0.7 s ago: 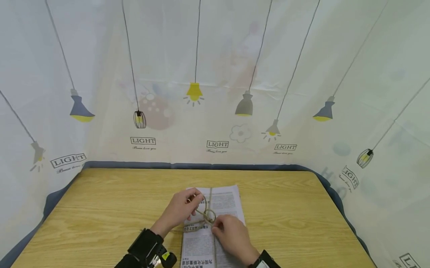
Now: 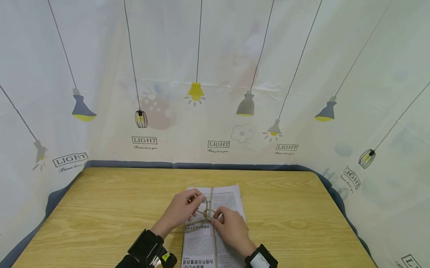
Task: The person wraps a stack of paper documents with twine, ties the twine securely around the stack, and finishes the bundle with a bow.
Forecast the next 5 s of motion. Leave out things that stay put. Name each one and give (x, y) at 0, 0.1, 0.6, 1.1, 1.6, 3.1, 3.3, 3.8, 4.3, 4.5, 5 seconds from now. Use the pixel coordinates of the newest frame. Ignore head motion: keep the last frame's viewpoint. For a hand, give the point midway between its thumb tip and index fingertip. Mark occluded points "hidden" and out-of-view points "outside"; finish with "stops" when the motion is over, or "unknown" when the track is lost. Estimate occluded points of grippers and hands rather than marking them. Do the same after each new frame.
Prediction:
left hand: (206, 196) (206, 197) (206, 206) (209, 214) (203, 200) (207, 209) (206, 209) (199, 206) (187, 206) (184, 204) (176, 205)
right hand: (214, 214) (214, 215) (216, 212) (217, 212) (217, 211) (219, 215) (222, 217) (228, 212) (235, 210) (236, 211) (239, 208)

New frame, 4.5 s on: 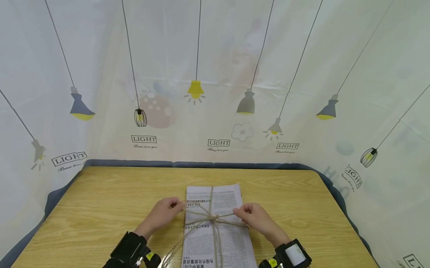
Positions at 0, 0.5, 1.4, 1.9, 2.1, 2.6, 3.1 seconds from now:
left hand: (184, 204) (176, 204) (168, 207) (162, 208) stops
right hand: (237, 210) (239, 207) (242, 207) (245, 210) (248, 213) (248, 217) unknown

